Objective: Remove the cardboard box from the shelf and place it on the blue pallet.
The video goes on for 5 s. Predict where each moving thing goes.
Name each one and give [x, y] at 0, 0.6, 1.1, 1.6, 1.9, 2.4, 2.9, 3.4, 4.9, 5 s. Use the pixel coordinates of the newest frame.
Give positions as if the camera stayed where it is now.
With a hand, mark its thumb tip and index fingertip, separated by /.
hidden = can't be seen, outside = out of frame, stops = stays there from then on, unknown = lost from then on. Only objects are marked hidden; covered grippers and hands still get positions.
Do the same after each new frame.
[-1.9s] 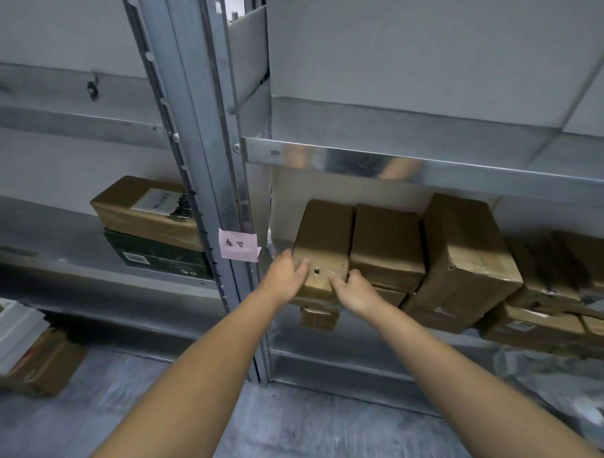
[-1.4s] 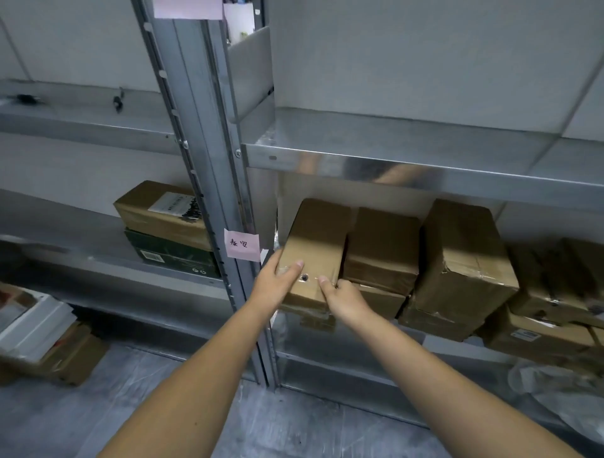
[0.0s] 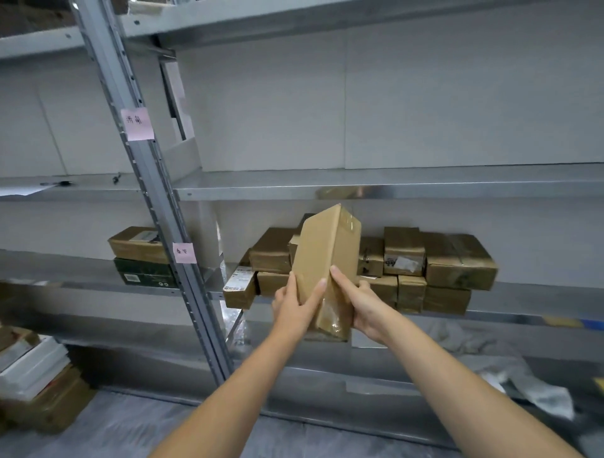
long narrow cardboard box with barcode label: [327, 267] [332, 256] [346, 258] [347, 261] [371, 257] [450, 282] outside outside outside outside
left hand: [324, 282]/[293, 270] [333, 275]/[304, 267] [322, 272]/[312, 246] [332, 274]/[322, 264] [354, 268]/[344, 257] [428, 292]/[426, 281] outside outside outside outside
right hand: [327, 271]/[342, 282] [356, 254]/[330, 268] [357, 257]/[357, 270] [355, 267]/[367, 248] [381, 263]/[391, 243] [467, 294]/[490, 277] outside unknown

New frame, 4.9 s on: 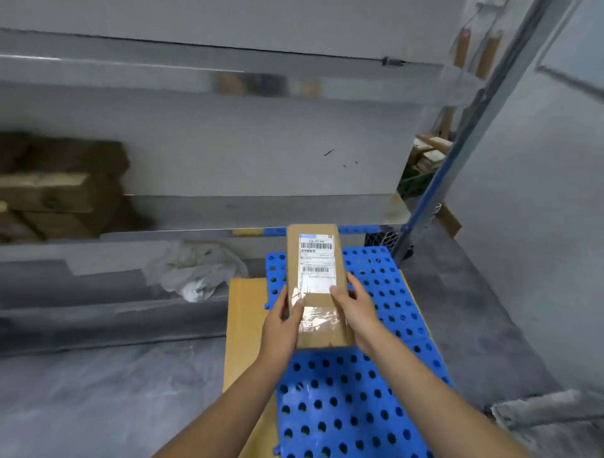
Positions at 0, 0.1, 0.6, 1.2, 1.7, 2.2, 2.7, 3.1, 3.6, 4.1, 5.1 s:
long narrow cardboard box with barcode label: [317, 284] [306, 284] [297, 287] [299, 282] [290, 274] stops
left hand: [304, 299]/[290, 284] [296, 297]/[286, 283] [292, 292]/[284, 281] [280, 275]/[269, 264] outside outside outside outside outside outside outside
right hand: [332, 287]/[342, 272] [321, 283]/[329, 269] [312, 282]/[319, 271] [316, 258]/[318, 252] [64, 253]/[82, 228] outside outside outside outside outside outside

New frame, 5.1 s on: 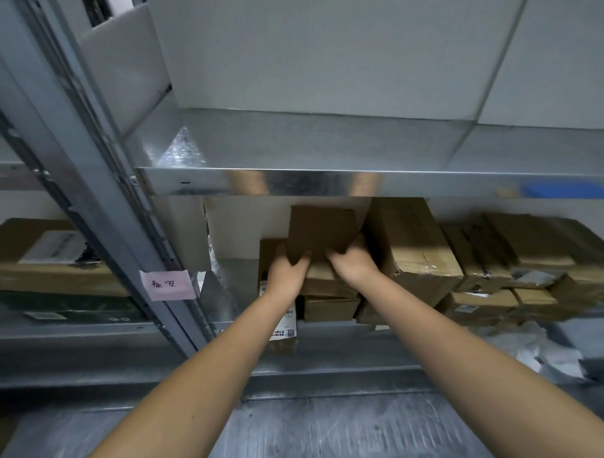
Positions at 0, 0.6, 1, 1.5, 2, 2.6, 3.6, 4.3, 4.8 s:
wide flat cardboard box with scribbled label: [323, 244] [339, 294] [369, 338] [404, 348] [431, 315] [496, 306] outside outside outside
left hand: [308, 251]/[295, 243] [312, 302]/[298, 293] [342, 362]/[319, 339] [450, 383]/[346, 328] [446, 350]/[400, 320] [433, 338]/[423, 312] outside outside outside
right hand: [327, 247]/[340, 243] [396, 278]/[380, 267] [420, 309]/[400, 306] [421, 340]/[420, 313] [447, 308]/[410, 329] [542, 296]/[515, 286] outside outside unknown

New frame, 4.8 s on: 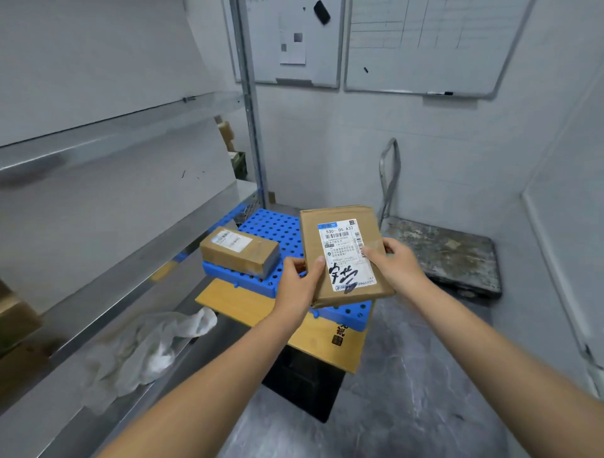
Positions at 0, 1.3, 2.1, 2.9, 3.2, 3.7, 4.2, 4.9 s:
wide flat cardboard box with scribbled label: [344, 255] [272, 201] [252, 224] [253, 221] [253, 221] hidden hidden hidden
left hand: [320, 255]/[310, 263] [265, 205]/[263, 213] [247, 226]/[231, 225] [211, 229]/[189, 226] [144, 304]/[100, 313] outside outside unknown
right hand: [363, 247]/[366, 245] [279, 193]/[278, 192] [257, 215]/[258, 218] [221, 211]/[210, 206] [145, 282]/[120, 267] outside outside outside

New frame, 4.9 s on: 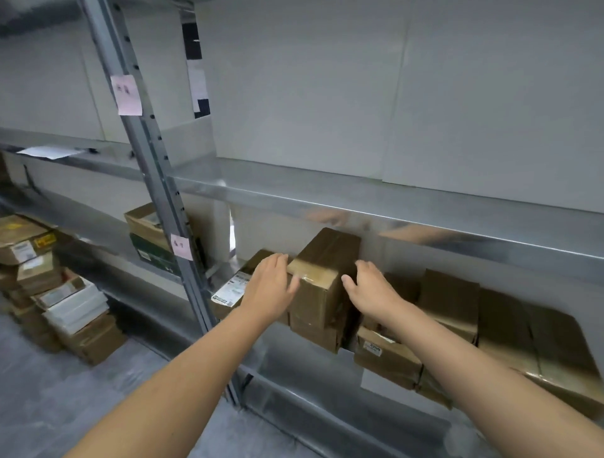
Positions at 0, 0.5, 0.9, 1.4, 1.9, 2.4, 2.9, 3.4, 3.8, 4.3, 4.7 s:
thick taped cardboard box with handwritten 7766: [324, 272] [320, 275] [323, 274] [307, 313] [323, 352] [364, 377] [367, 367] [341, 407] [398, 452] outside outside
left hand: [297, 271]/[287, 252] [314, 259]/[309, 267] [316, 257]/[313, 255] [290, 293]/[295, 287] [277, 335]/[299, 320] [308, 358]/[308, 311] [317, 395]/[317, 316] [279, 377]/[270, 325] [350, 405]/[348, 384] [477, 454]/[475, 422] outside
right hand: [344, 274]/[355, 261] [337, 255]/[350, 268] [341, 256]/[342, 275] [337, 284]/[330, 296] [369, 336]/[372, 341] [385, 363]/[409, 352] [447, 348]/[425, 339] [395, 422]/[400, 376] [397, 449]/[423, 385] outside/[533, 420] outside

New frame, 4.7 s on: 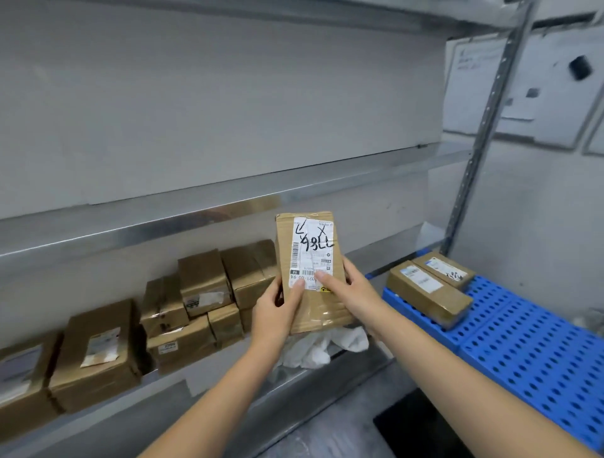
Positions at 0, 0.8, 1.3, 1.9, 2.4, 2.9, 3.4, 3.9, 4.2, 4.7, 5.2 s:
thick taped cardboard box with handwritten 7766: [312, 271] [572, 308] outside [588, 252] [515, 239] [474, 245] [471, 250] [467, 247] [467, 247] hidden hidden
left hand: [301, 280]/[298, 272] [566, 314]/[553, 305] outside [593, 256]/[575, 256] [523, 239]/[511, 243] [478, 244]/[476, 250] [472, 247]/[465, 252] [470, 233]/[451, 234] [472, 277]/[442, 267] [442, 386]/[396, 375] [285, 372]/[240, 358]
right hand: [315, 273]/[321, 255] [584, 308]/[594, 301] outside [597, 248]/[595, 244] [522, 237]/[516, 233] [479, 241]/[472, 241] [475, 245]/[468, 245] [472, 227]/[457, 219] [465, 264]/[438, 245] [430, 356]/[389, 318] [292, 344]/[270, 317]

